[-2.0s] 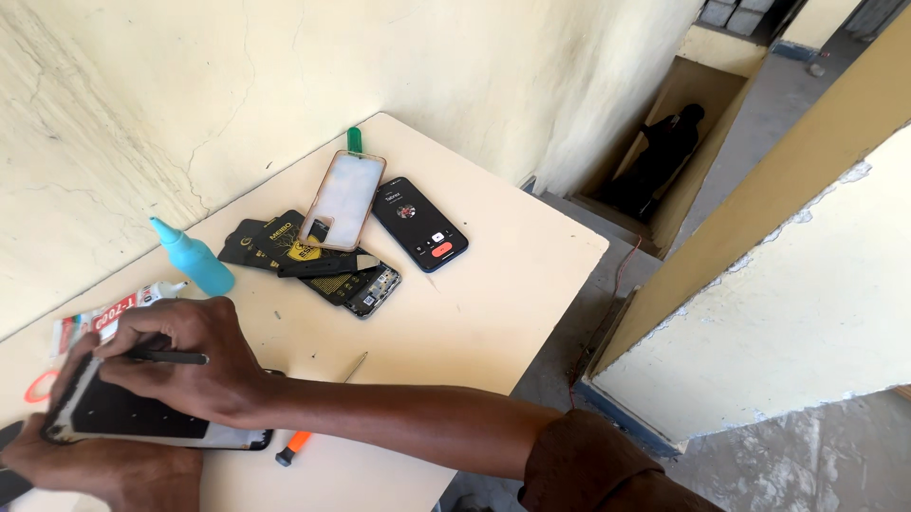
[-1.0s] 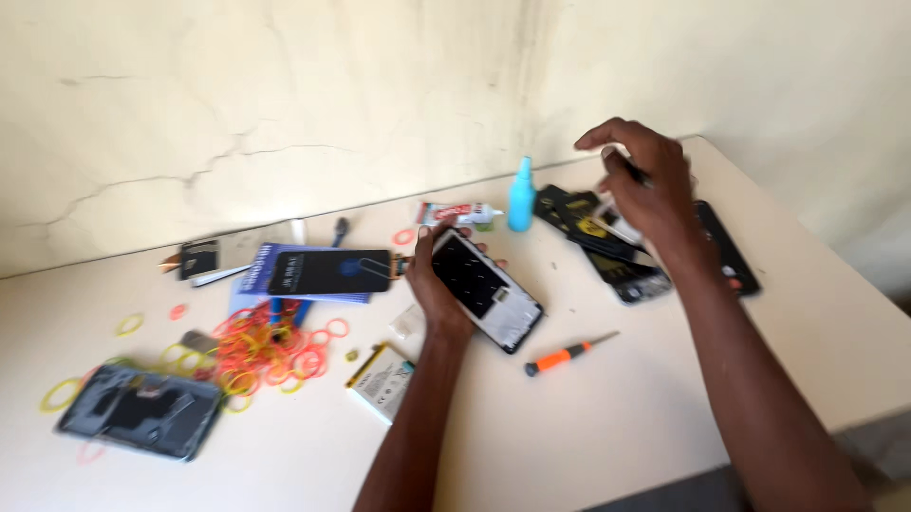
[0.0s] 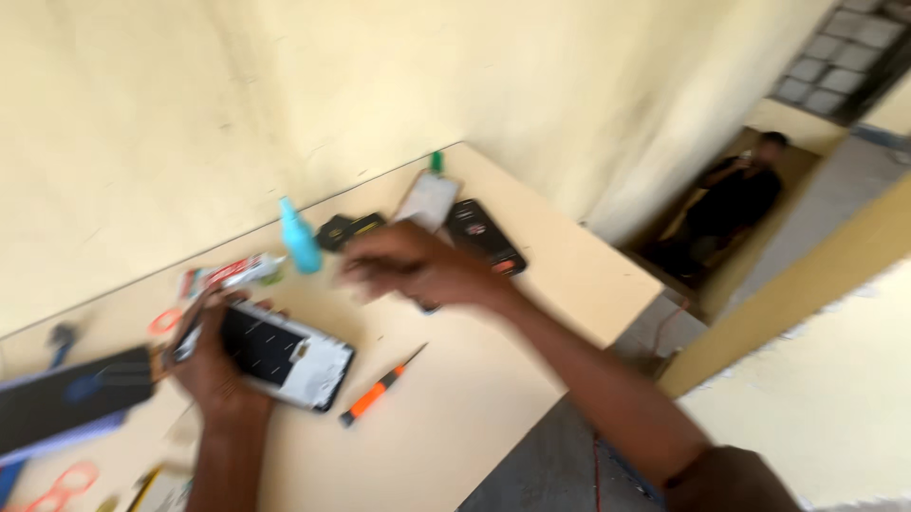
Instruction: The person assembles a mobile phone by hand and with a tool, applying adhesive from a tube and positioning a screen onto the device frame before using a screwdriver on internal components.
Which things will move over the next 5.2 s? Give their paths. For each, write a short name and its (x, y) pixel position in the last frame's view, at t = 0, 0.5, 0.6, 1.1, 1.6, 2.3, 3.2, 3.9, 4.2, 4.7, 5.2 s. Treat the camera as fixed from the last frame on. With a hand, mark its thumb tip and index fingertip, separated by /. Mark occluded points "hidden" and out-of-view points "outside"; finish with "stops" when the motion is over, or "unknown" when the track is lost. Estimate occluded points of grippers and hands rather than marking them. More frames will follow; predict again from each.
phone frame with black and silver inner plate: (273, 351) (299, 355) (300, 352) (274, 360) (238, 350) (241, 348) (258, 341) (276, 318) (263, 326) (269, 323) (259, 310)
black tweezers: (391, 265) (264, 288) (274, 281) (267, 284) (283, 307) (270, 300) (273, 364) (277, 394) (291, 367) (287, 392) (267, 401)
left hand: (217, 297)/(216, 284) (168, 330)/(231, 280) (163, 329)/(232, 277) (127, 351)/(210, 286) (113, 364)/(149, 290) (183, 333)/(240, 291) (199, 322)/(259, 294) (222, 325)/(264, 316) (215, 323)/(256, 280) (221, 329)/(251, 280) (211, 325)/(227, 271)
right hand: (351, 280)/(332, 263) (244, 294)/(220, 295) (237, 292)/(238, 291) (230, 305)/(228, 296) (235, 318)/(251, 315) (232, 296)/(227, 261) (232, 392)/(221, 379) (230, 399)/(224, 390) (236, 383)/(230, 377) (233, 396)/(228, 387) (226, 400)/(214, 388)

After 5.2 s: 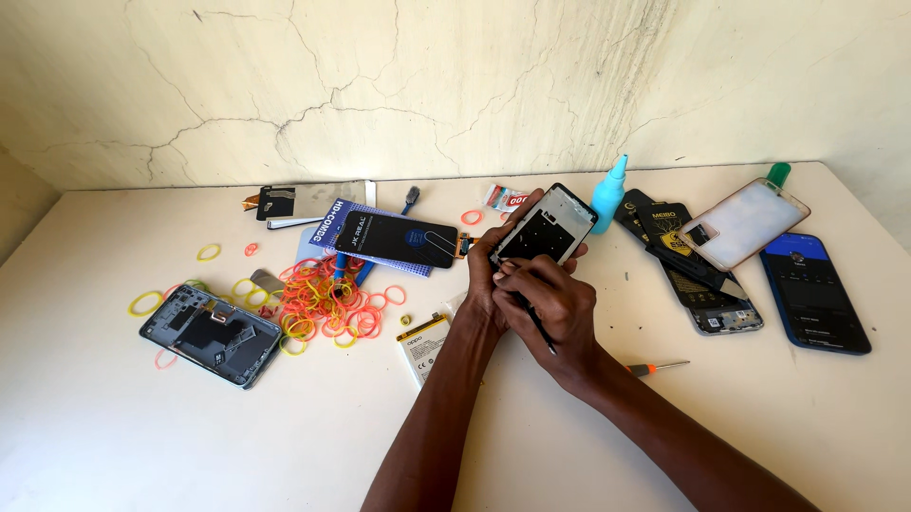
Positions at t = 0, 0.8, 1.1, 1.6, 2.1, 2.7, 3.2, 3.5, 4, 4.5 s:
black tweezers: (532, 313) (560, 298) (559, 297) (549, 302) (573, 281) (599, 255) (584, 267) (569, 279) (561, 262) (564, 289)
left hand: (506, 227)/(540, 189) (508, 229)/(544, 191) (512, 227)/(543, 190) (509, 229)/(537, 191) (511, 228)/(543, 192) (526, 213)/(536, 222) (480, 200)/(530, 186) (477, 191)/(554, 194) (501, 197)/(566, 194) (507, 210)/(548, 197)
right hand: (505, 292)/(504, 277) (516, 281)/(516, 275) (515, 280)/(517, 273) (513, 278)/(515, 263) (531, 259)/(532, 248) (553, 238)/(558, 232) (534, 265)/(539, 253) (522, 280)/(527, 272) (519, 278)/(520, 271) (520, 272)/(526, 277)

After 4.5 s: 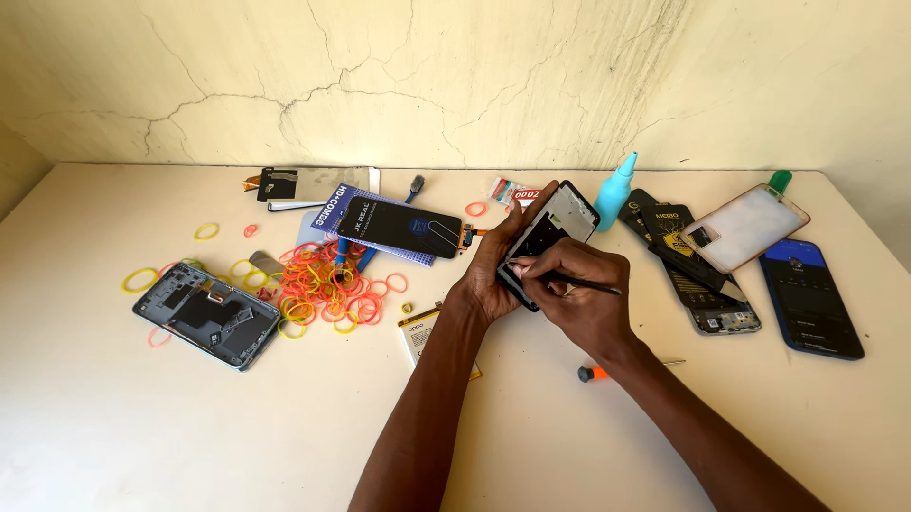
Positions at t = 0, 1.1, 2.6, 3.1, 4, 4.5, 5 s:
black tweezers: (572, 280) (597, 243) (577, 266) (600, 223) (574, 276) (573, 281) (592, 276)
left hand: (516, 198)/(558, 188) (539, 202)/(573, 176) (540, 216)/(564, 186) (540, 214)/(566, 186) (467, 184)/(565, 193) (462, 183)/(570, 194) (474, 196)/(560, 199)
right hand: (528, 261)/(535, 267) (545, 244)/(552, 249) (544, 245)/(551, 249) (545, 244)/(552, 248) (527, 271)/(533, 267) (527, 274)/(533, 270) (545, 258)/(549, 256)

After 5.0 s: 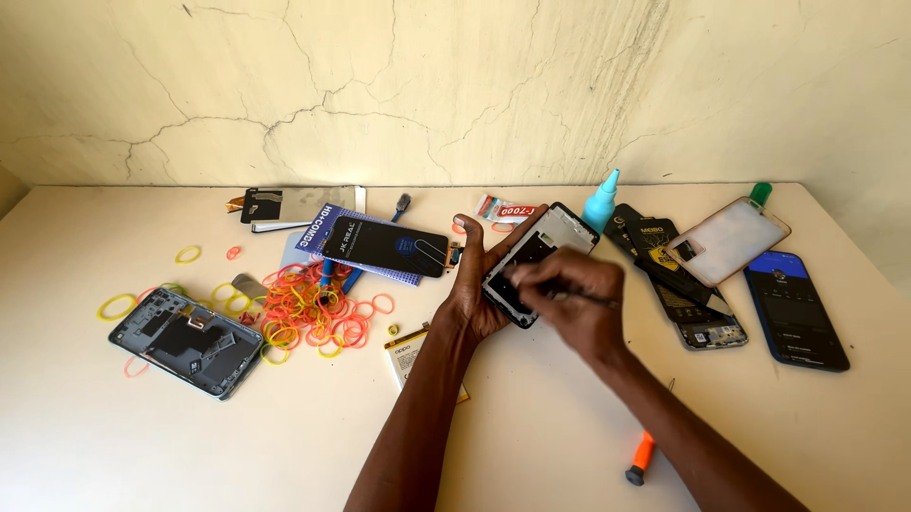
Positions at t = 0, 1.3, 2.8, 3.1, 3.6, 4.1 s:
black tweezers: (572, 294) (630, 241) (579, 277) (583, 282) (574, 296) (580, 247)
left hand: (454, 216)/(540, 217) (478, 212)/(562, 216) (472, 214)/(554, 218) (468, 215)/(553, 215) (470, 214)/(546, 212) (480, 212)/(554, 202)
right hand: (525, 277)/(529, 275) (583, 226)/(587, 228) (534, 269)/(542, 273) (534, 277)/(544, 278) (530, 278)/(534, 279) (538, 255)/(545, 255)

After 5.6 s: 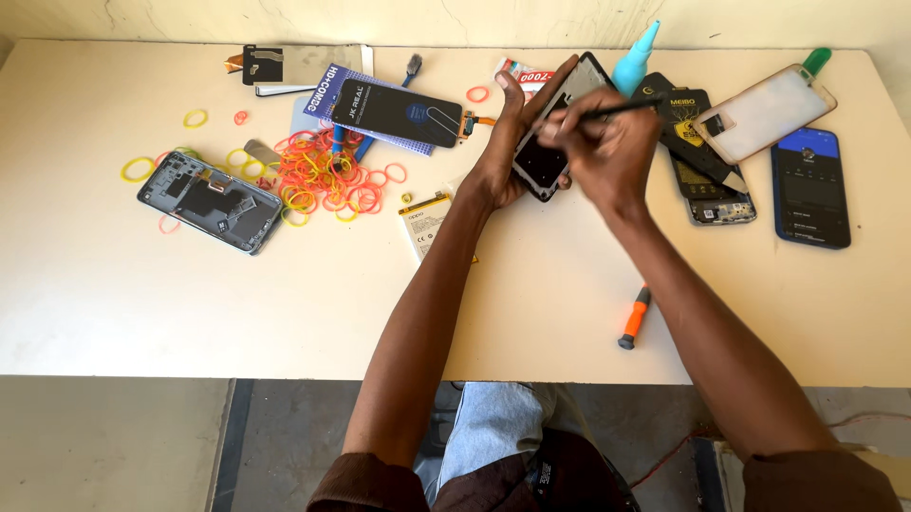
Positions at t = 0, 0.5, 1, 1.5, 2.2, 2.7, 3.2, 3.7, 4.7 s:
phone frame with black and silver inner plate: (558, 125) (562, 126) (564, 129) (559, 167) (555, 164) (557, 166) (542, 99) (541, 150) (551, 111)
black tweezers: (605, 111) (623, 100) (661, 92) (571, 154) (587, 158) (576, 160) (611, 133) (604, 148) (590, 183)
blue pry tool with metal tips: (337, 138) (337, 138) (337, 138) (337, 138) (337, 138) (337, 138) (337, 138) (337, 138) (247, 109)
left hand: (492, 69)/(572, 61) (492, 70)/(572, 64) (484, 66)/(586, 64) (510, 67)/(586, 139) (509, 73)/(591, 134) (504, 73)/(588, 132) (483, 60)/(549, 48) (533, 102)/(561, 117) (534, 88)/(547, 57)
right hand: (557, 117)/(565, 121) (560, 117)/(570, 121) (588, 95)/(608, 90) (536, 143)/(536, 131) (540, 144)/(542, 134) (529, 138)/(543, 131) (622, 151)/(633, 145) (514, 120)/(511, 114) (241, 98)/(224, 82)

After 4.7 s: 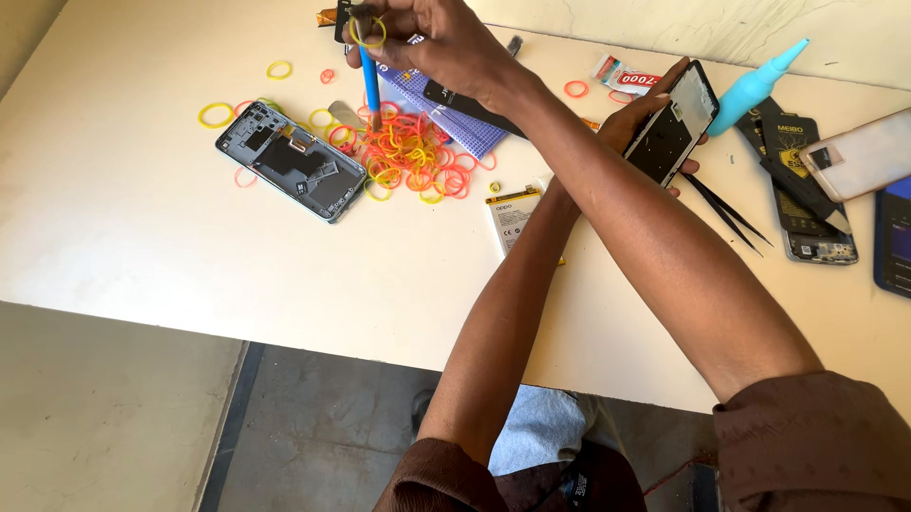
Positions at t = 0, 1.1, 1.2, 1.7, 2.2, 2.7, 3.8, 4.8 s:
phone frame with black and silver inner plate: (672, 125) (671, 123) (670, 128) (636, 139) (670, 134) (667, 131) (659, 133) (665, 141)
blue pry tool with metal tips: (369, 71) (447, 142) (455, 154) (599, 67) (772, 89) (731, 153) (735, 150) (767, 128)
left hand: (665, 97)/(677, 67) (662, 104)/(684, 69) (658, 104)/(681, 71) (604, 99)/(637, 106) (656, 59)/(717, 42) (656, 84)/(693, 110) (664, 105)/(681, 88) (669, 89)/(701, 111)
right hand: (370, 58)/(355, 38) (398, 138)/(374, 125) (407, 140)/(374, 119) (610, 35)/outside (813, 63)/(791, 75) (678, 147)/(682, 139) (680, 125)/(687, 123) (729, 99)/(737, 96)

